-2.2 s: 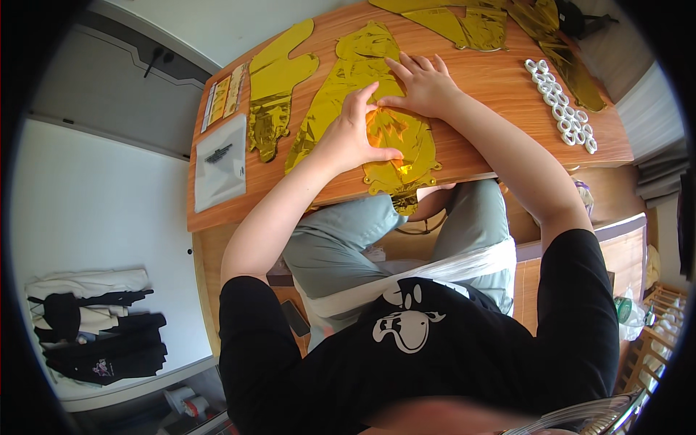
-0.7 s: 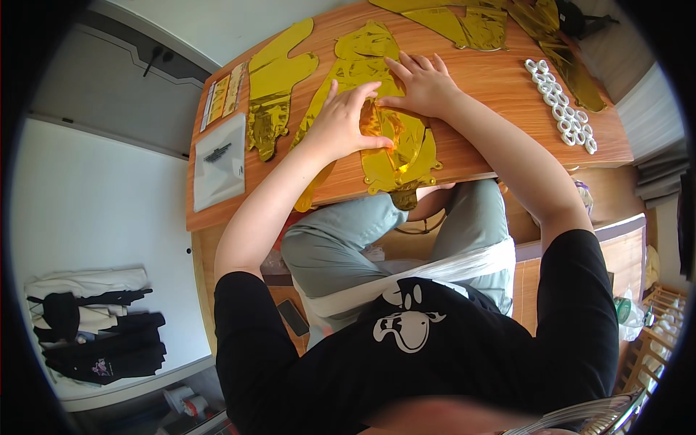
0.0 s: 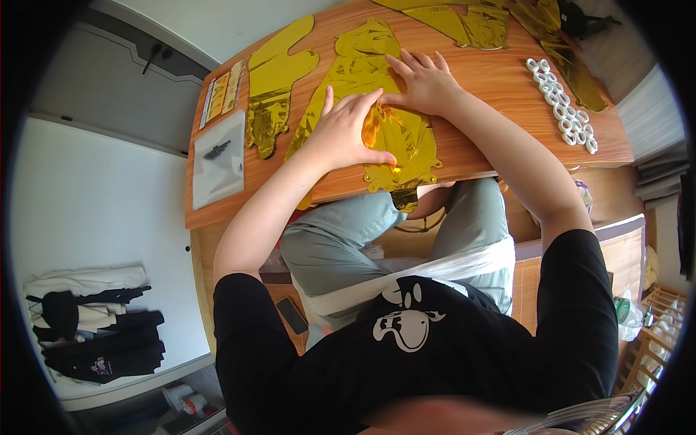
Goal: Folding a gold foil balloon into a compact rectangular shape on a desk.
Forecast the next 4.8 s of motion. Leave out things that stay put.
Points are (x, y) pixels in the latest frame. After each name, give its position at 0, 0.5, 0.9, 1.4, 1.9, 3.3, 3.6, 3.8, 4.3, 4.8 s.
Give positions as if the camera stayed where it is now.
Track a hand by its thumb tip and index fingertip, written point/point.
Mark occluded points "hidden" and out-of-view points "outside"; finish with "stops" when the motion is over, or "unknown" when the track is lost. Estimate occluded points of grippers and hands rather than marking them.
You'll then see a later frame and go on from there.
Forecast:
gold foil balloon: (383, 115) (386, 115) (364, 112) (360, 113) (366, 110) (390, 106) (395, 106) (396, 107) (401, 109) (395, 95)
left hand: (391, 162)/(380, 89) (393, 176)/(383, 92) (278, 161)/(272, 159) (293, 170)/(287, 164) (307, 153)/(291, 146) unknown

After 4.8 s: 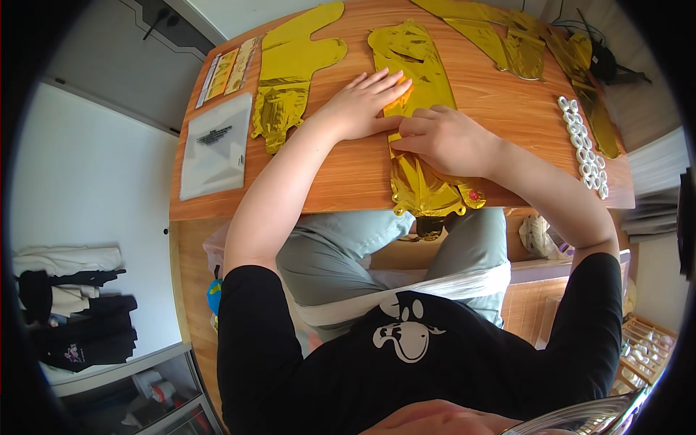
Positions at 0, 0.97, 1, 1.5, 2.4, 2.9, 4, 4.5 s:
gold foil balloon: (419, 104) (408, 106) (408, 105) (408, 104) (407, 107) (408, 108) (419, 105) (432, 116)
left hand: (398, 121)/(409, 81) (378, 76)/(373, 49) (378, 77)/(374, 48) (375, 78)/(376, 45) (371, 49)/(365, 33) (377, 73)/(373, 38) (407, 120)/(412, 82) (416, 136)/(412, 82)
right hand: (419, 154)/(402, 148) (411, 166)/(386, 156) (410, 166)/(386, 156) (409, 167)/(384, 156) (409, 172)/(385, 157) (409, 174)/(384, 157) (409, 179)/(386, 155) (457, 151)/(453, 115)

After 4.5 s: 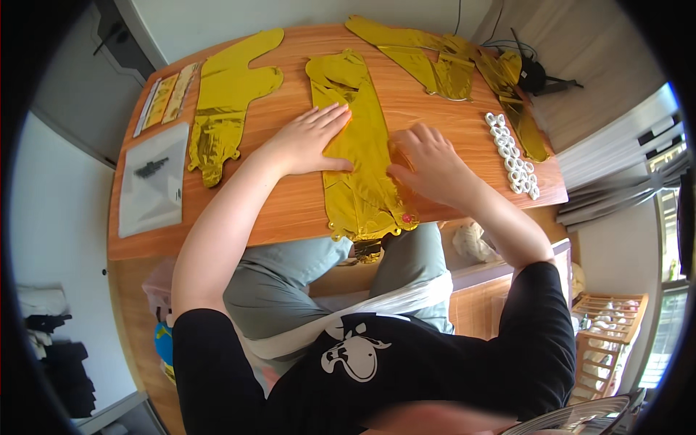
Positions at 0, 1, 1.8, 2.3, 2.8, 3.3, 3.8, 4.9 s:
gold foil balloon: (362, 141) (361, 141) (358, 143) (359, 140) (358, 142) (358, 142) (360, 147) (362, 174)
right hand: (390, 174)/(385, 140) (386, 180)/(374, 176) (376, 189)/(363, 168) (380, 178)/(367, 159) (385, 175)/(374, 142) (386, 201)/(367, 129) (405, 160)/(384, 149) (408, 233)/(387, 199)

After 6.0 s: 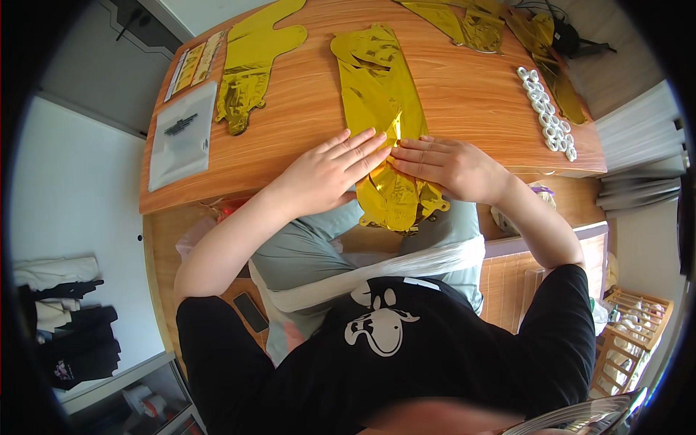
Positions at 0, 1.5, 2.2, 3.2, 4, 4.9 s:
gold foil balloon: (384, 123) (389, 125) (386, 121) (378, 88) stops
left hand: (357, 199)/(386, 150) (360, 171)/(383, 149) (350, 172)/(383, 149) (363, 136)/(338, 94) (357, 139)/(328, 92) (399, 186)/(395, 140)
right hand: (433, 181)/(397, 161) (431, 173)/(412, 152) (428, 174)/(400, 153) (403, 118)/(388, 105) (401, 118)/(395, 109) (400, 114)/(393, 103)

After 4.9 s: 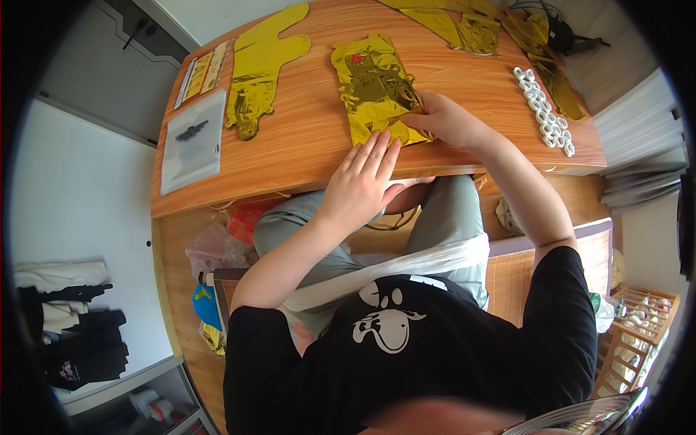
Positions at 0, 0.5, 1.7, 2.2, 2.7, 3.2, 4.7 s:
left hand: (403, 185)/(397, 142) (400, 184)/(394, 142) (400, 185)/(394, 144) (344, 138)/(349, 109) (346, 171)/(344, 148) (343, 179)/(344, 151) (360, 161)/(357, 148)
right hand: (401, 117)/(394, 107) (427, 134)/(427, 100) (430, 142)/(421, 123) (421, 168)/(409, 139) (421, 168)/(409, 140) (381, 143)/(367, 129) (372, 149)/(357, 128)

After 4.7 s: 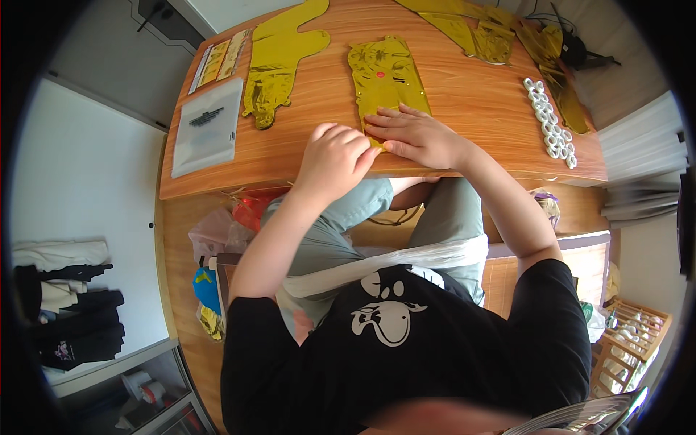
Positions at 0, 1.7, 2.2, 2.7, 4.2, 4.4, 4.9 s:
gold foil balloon: (388, 91) (392, 93) (391, 91) (397, 107) (399, 127) (400, 130) (400, 135)
left hand: (372, 157)/(370, 145) (368, 131)/(353, 110) (360, 137)/(350, 118) (369, 186)/(380, 163) (375, 174)/(384, 131) (372, 173)/(382, 132) (370, 174)/(383, 140)
right hand: (385, 147)/(371, 125) (418, 151)/(414, 137) (421, 160)/(413, 136) (431, 181)/(421, 162) (443, 165)/(429, 127) (441, 166)/(427, 131) (437, 168)/(423, 134)

